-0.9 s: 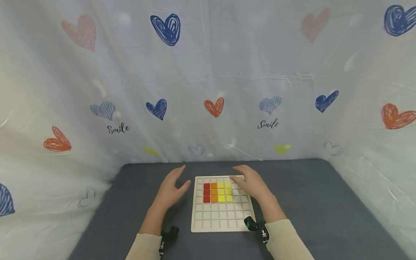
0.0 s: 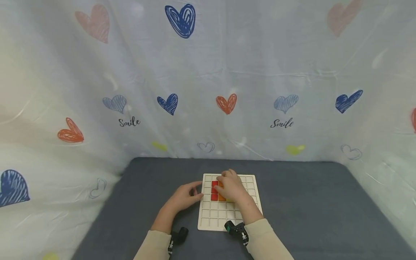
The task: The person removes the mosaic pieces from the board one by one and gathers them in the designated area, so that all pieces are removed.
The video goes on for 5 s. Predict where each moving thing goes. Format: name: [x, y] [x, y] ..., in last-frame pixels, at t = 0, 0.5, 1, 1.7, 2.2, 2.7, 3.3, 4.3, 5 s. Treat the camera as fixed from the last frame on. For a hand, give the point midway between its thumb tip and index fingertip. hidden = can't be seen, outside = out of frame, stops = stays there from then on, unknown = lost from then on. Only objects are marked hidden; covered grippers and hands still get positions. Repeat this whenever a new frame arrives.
red square tile: [214, 183] [214, 184] [213, 182] [226, 175] [240, 173] [253, 172] [263, 183] stops
right hand: [214, 182] [215, 183] [214, 181] [226, 176] [241, 172] [255, 172] [265, 183] [260, 175] [234, 171]

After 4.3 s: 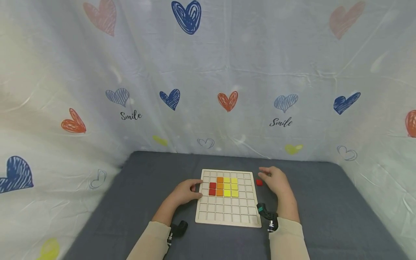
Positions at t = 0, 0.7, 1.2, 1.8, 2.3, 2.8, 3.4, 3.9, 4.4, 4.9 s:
orange square tile: [220, 180] [220, 180] [220, 180] [220, 180] [220, 179] [223, 170] [239, 162] [256, 163] [268, 171] [269, 180]
right hand: [258, 172] [232, 168] [217, 176] [219, 180] [219, 178] [225, 170] [241, 163] [258, 163] [271, 171] [272, 180]

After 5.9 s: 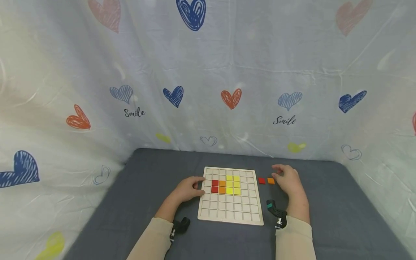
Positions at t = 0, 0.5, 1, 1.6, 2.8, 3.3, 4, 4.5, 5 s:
yellow square tile: [229, 178] [229, 178] [229, 178] [229, 178] [232, 168] [247, 160] [278, 163] [284, 177] [282, 181]
right hand: [272, 171] [251, 163] [227, 175] [229, 178] [233, 168] [248, 161] [279, 164] [287, 178] [285, 181]

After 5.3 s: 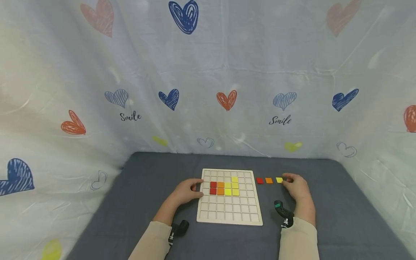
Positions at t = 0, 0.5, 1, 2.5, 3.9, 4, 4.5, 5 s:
yellow square tile: [235, 179] [235, 179] [235, 179] [234, 179] [267, 161] [271, 162] [290, 171] [290, 179]
right hand: [283, 179] [274, 168] [256, 164] [234, 178] [270, 162] [274, 163] [294, 172] [294, 181]

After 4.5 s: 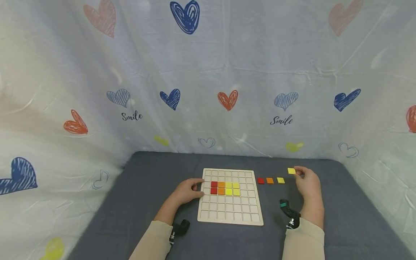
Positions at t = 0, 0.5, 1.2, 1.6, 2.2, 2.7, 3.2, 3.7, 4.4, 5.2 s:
yellow square tile: [291, 171] [291, 180] stops
red square tile: [214, 184] [214, 184] [214, 184] [214, 184] [214, 184] [214, 184] [214, 184] [213, 184] [213, 183] [231, 166]
right hand: [295, 172] [295, 181] [298, 171] [287, 162] [261, 158] [234, 163] [217, 176] [214, 186] [214, 182] [233, 167]

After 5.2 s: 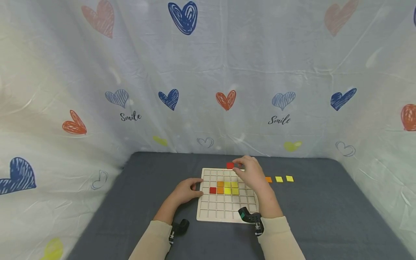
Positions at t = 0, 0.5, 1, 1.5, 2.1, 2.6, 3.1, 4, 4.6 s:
red square tile: [230, 165] [249, 163] [265, 171] [262, 187] stops
right hand: [231, 166] [251, 164] [268, 172] [265, 187] [263, 184] [256, 172] [236, 172] [220, 185] [219, 182]

